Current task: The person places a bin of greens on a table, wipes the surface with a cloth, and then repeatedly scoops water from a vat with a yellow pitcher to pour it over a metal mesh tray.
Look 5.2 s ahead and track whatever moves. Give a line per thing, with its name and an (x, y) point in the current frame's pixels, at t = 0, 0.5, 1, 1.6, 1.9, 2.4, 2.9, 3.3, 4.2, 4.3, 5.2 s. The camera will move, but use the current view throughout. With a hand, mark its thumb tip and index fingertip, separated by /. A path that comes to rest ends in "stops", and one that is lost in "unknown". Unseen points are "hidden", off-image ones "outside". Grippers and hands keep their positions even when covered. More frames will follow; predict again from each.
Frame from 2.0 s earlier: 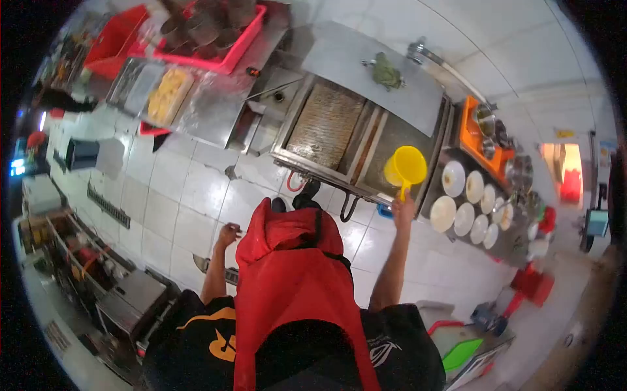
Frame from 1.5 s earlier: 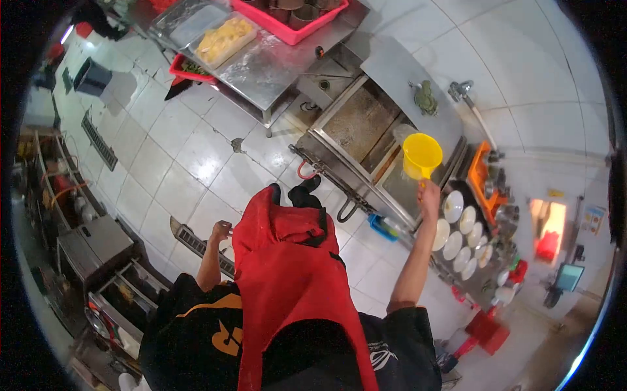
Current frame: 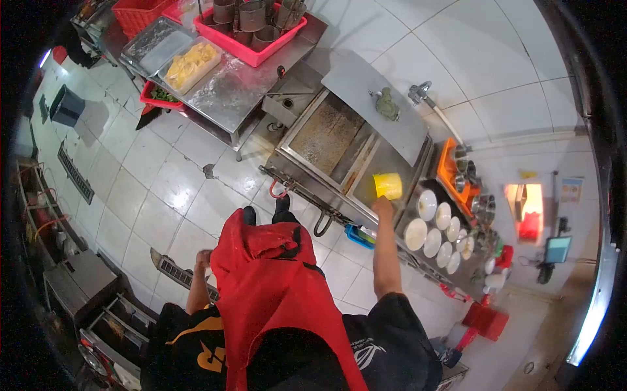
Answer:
yellow plastic pitcher: (388, 187) (381, 187) (378, 163) (351, 151) (338, 146) (389, 181) (381, 182) (384, 171) (359, 142) (351, 140) (376, 184)
left hand: (213, 253)/(215, 251) (214, 257)/(214, 254) (211, 244)/(212, 244) (210, 268)/(212, 269) (210, 264)/(212, 263) (211, 262)/(213, 261) (207, 256)/(211, 255) (206, 248)/(208, 248) (209, 261)/(214, 260) (211, 255)/(214, 255) (202, 237)/(204, 237)
right hand: (375, 200)/(379, 203) (387, 201)/(380, 206) (384, 185)/(380, 192) (337, 167)/(344, 171) (323, 181)/(327, 182) (373, 201)/(378, 200) (384, 195)/(381, 202) (390, 192)/(386, 198) (339, 161)/(343, 165) (331, 168)/(333, 168) (374, 197)/(376, 201)

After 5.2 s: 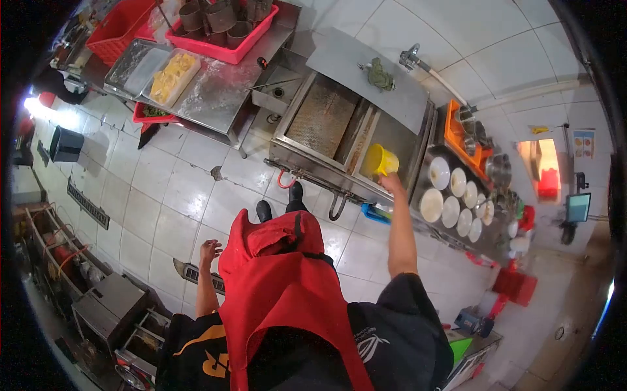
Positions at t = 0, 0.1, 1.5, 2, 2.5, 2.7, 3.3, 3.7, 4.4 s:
yellow plastic pitcher: (381, 161) (380, 161) (355, 121) (402, 153) (378, 158) (384, 160) (375, 133) (361, 125) (397, 150)
left hand: (216, 242)/(217, 241) (217, 245)/(218, 243) (229, 263)/(233, 260) (228, 262)/(231, 260) (219, 242)/(221, 240) (223, 251)/(226, 249) (224, 244)/(226, 242) (231, 262)/(234, 260) (236, 258)/(238, 256)
right hand: (381, 175)/(384, 179) (386, 173)/(384, 181) (343, 145)/(351, 146) (384, 177)/(388, 178) (383, 170)/(384, 179) (397, 173)/(391, 183) (388, 150)/(390, 159) (361, 141)/(369, 144) (378, 175)/(383, 173)

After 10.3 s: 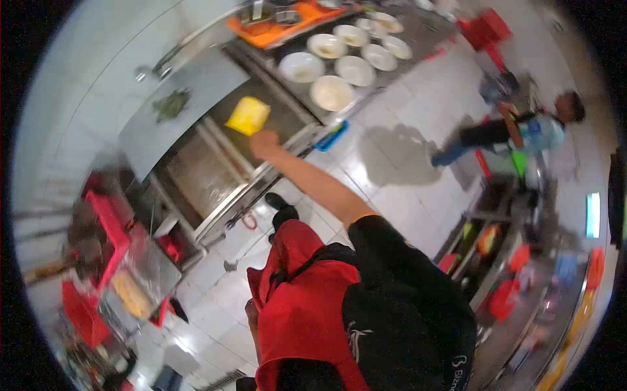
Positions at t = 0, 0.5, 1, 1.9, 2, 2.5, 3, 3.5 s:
yellow plastic pitcher: (249, 116) (265, 140) (262, 147) (201, 211) (199, 213) (216, 165) (254, 124) (252, 117)
right hand: (255, 148)/(257, 146) (285, 147)/(288, 139) (291, 144)/(297, 150) (214, 223)/(222, 209) (216, 228)/(223, 216) (253, 200)/(253, 190) (263, 143)/(268, 136) (259, 137)/(268, 133)

